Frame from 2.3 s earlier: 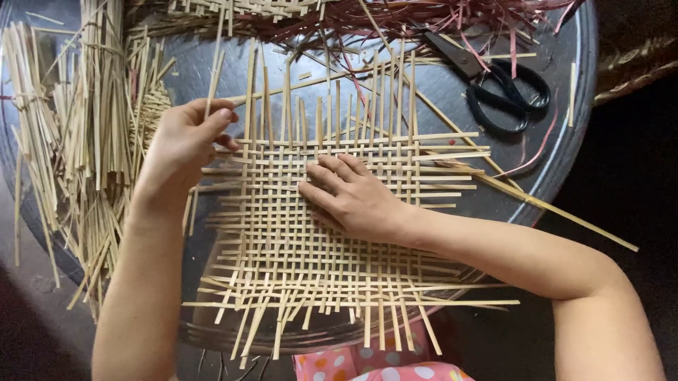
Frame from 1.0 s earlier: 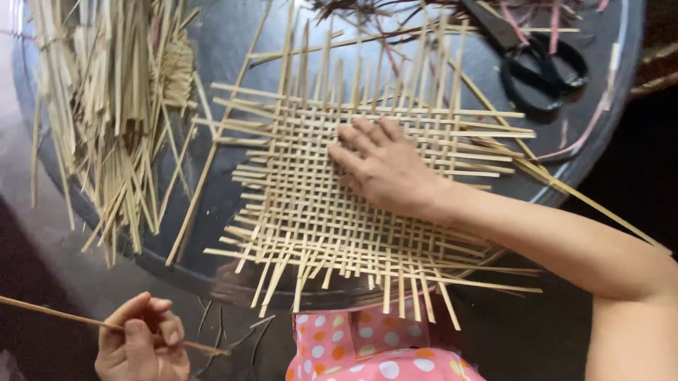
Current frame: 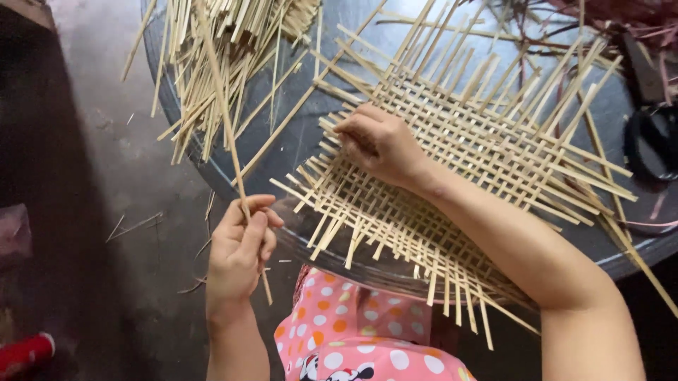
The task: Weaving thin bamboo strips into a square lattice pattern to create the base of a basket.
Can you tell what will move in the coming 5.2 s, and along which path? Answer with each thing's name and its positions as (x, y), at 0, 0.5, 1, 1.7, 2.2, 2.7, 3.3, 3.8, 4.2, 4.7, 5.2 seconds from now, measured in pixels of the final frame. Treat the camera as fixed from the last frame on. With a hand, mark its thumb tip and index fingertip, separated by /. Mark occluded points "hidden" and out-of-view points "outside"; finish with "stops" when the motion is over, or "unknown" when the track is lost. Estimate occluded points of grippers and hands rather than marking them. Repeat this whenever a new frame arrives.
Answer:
long thin bamboo strip: (230, 143) (264, 141) (279, 104) (262, 158) (290, 139) (304, 110) (336, 120) (334, 122) (330, 121) (343, 105) (340, 100)
left hand: (258, 212)/(269, 200) (288, 207)/(292, 181) (298, 207)/(297, 181) (265, 210)/(274, 189) (289, 192)/(297, 160) (290, 181)/(301, 154) (304, 181)/(312, 153) (282, 207)/(276, 168) (274, 219)/(279, 201) (297, 206)/(301, 189) (286, 196)/(293, 185)
right hand: (342, 137)/(336, 133) (341, 141)/(336, 140) (340, 144)/(336, 140) (343, 147)/(341, 144) (340, 153)/(339, 150) (341, 148)/(338, 150) (335, 108)/(332, 116) (340, 107)/(338, 117) (346, 98)/(349, 112) (337, 107)/(339, 111) (340, 103)/(345, 112)

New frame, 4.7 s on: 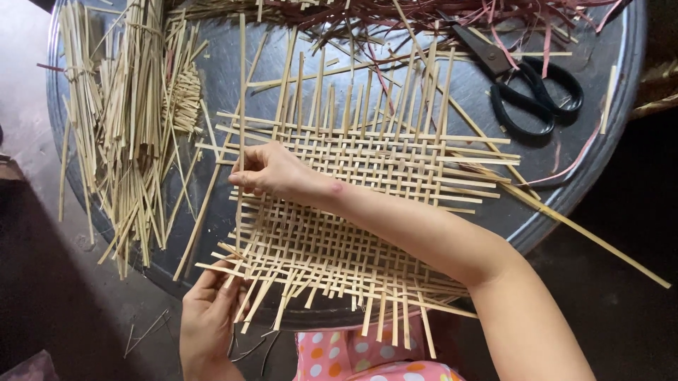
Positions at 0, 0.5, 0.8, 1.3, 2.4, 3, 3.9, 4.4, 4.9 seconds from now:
long thin bamboo strip: (240, 175) (239, 170) (240, 169) (238, 168) (240, 159) (239, 148) (239, 140) stops
left hand: (236, 276)/(238, 258) (229, 269)/(235, 255) (234, 270)/(238, 256) (233, 268)/(238, 255) (235, 268)/(239, 259) (227, 293)/(226, 281) (226, 282)/(230, 274) stops
right hand: (229, 181)/(234, 183) (228, 178)/(237, 183) (230, 180)/(245, 183) (229, 181)/(245, 185) (234, 179)/(248, 183) (232, 177)/(244, 183) stops

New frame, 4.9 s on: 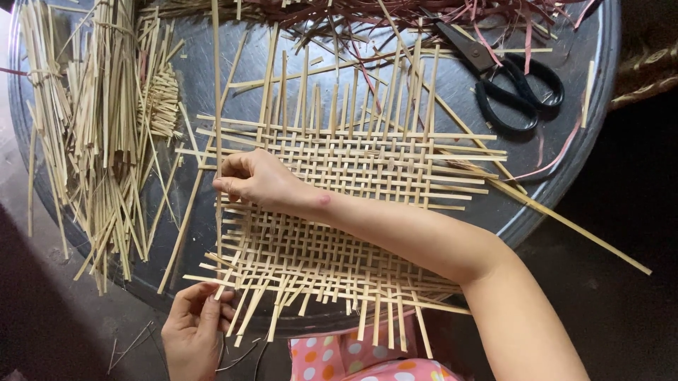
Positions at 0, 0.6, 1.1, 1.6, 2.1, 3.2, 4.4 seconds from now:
long thin bamboo strip: (218, 146) (219, 147) (219, 150) (219, 152) (221, 163) (226, 173) (206, 188)
left hand: (213, 296)/(216, 287) (217, 295)/(217, 286) (217, 290)/(220, 282) (214, 290)/(219, 278) (220, 305)/(219, 282) (229, 314)/(221, 298) (222, 322)/(234, 307)
right hand: (212, 187)/(222, 193) (212, 194)/(219, 195) (212, 188)/(219, 194) (211, 186)/(218, 195) (212, 186)/(220, 195) (222, 179)/(224, 179) (316, 181)/(292, 138)

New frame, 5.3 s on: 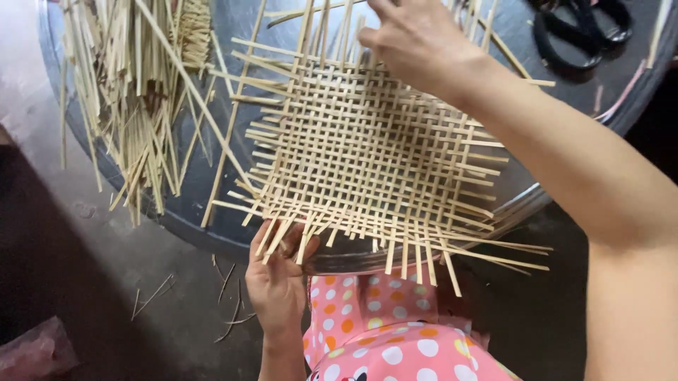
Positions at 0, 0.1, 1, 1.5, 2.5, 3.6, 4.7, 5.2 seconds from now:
woven bamboo lattice: (371, 150) (374, 149) (376, 108) (407, 149) (396, 151) stops
long thin bamboo strip: (191, 87) (190, 80) (266, 42) (311, 18) hidden hidden outside outside
left hand: (273, 254)/(269, 222) (274, 256)/(269, 223) (178, 164)/(195, 136) (257, 112)/(275, 106) (91, 11)/outside (164, 30)/(187, 24) (239, 46)/(241, 48) (246, 58)/(244, 54)
right hand: (386, 39)/(373, 39) (381, 44)/(373, 44) outside/(523, 3) (518, 87)/(495, 90) (302, 22)/(302, 28) outside outside outside

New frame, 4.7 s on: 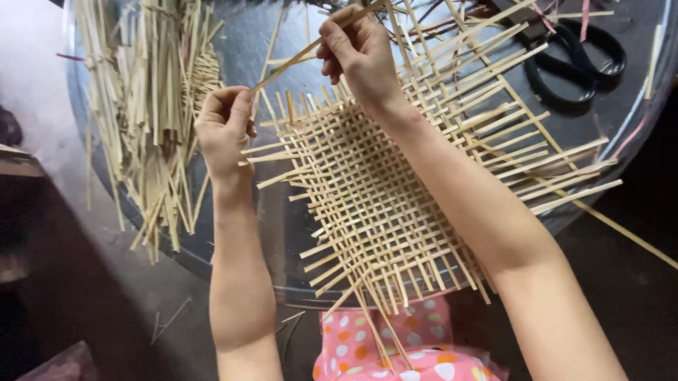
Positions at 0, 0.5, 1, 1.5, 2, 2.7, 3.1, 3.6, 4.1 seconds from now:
long thin bamboo strip: (339, 30) (276, 24) (210, 57) (218, 68) (202, 64) (245, 55) (311, 39) (260, 24) (282, 13)
left hand: (246, 93)/(248, 94) (253, 104)/(251, 101) (249, 108)/(243, 112) (249, 113)/(242, 117) (238, 107)/(231, 117) (260, 118)/(264, 114) (255, 123)/(264, 108) (247, 111)/(247, 99) (252, 102)/(251, 100)
right hand: (324, 25)/(325, 34) (285, 52)/(283, 44) (281, 119)/(283, 121) (283, 106)/(272, 96) (286, 121)/(268, 100) (274, 100)/(266, 82) (278, 70)/(272, 76) (280, 81)/(274, 75) (287, 97)/(277, 83)

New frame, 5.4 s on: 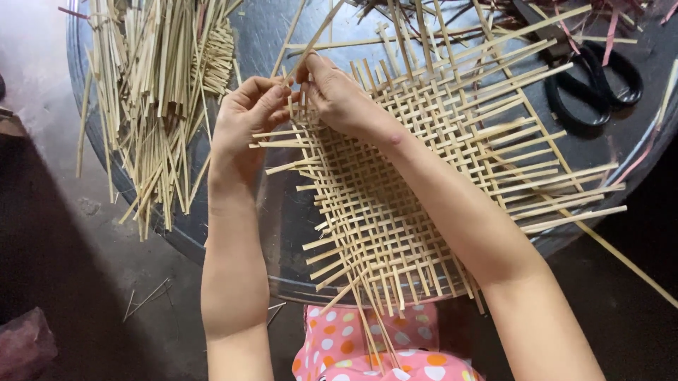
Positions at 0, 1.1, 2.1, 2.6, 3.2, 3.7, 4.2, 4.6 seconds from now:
long thin bamboo strip: (333, 13) (322, 8) (319, 10) (310, 7) (339, 11) (366, 27) (374, 39) (375, 37)
left hand: (283, 90)/(285, 88) (281, 87)/(282, 89) (278, 85)/(283, 90) (263, 83)/(266, 86) (272, 88)/(276, 87) (281, 90)/(288, 85) stops
right hand: (305, 85)/(299, 86) (304, 82)/(300, 85) (303, 86)/(291, 74) (307, 87)/(283, 69) (307, 92)/(295, 89) (303, 96)/(297, 89) (302, 101)/(293, 91) (306, 107)/(290, 88)

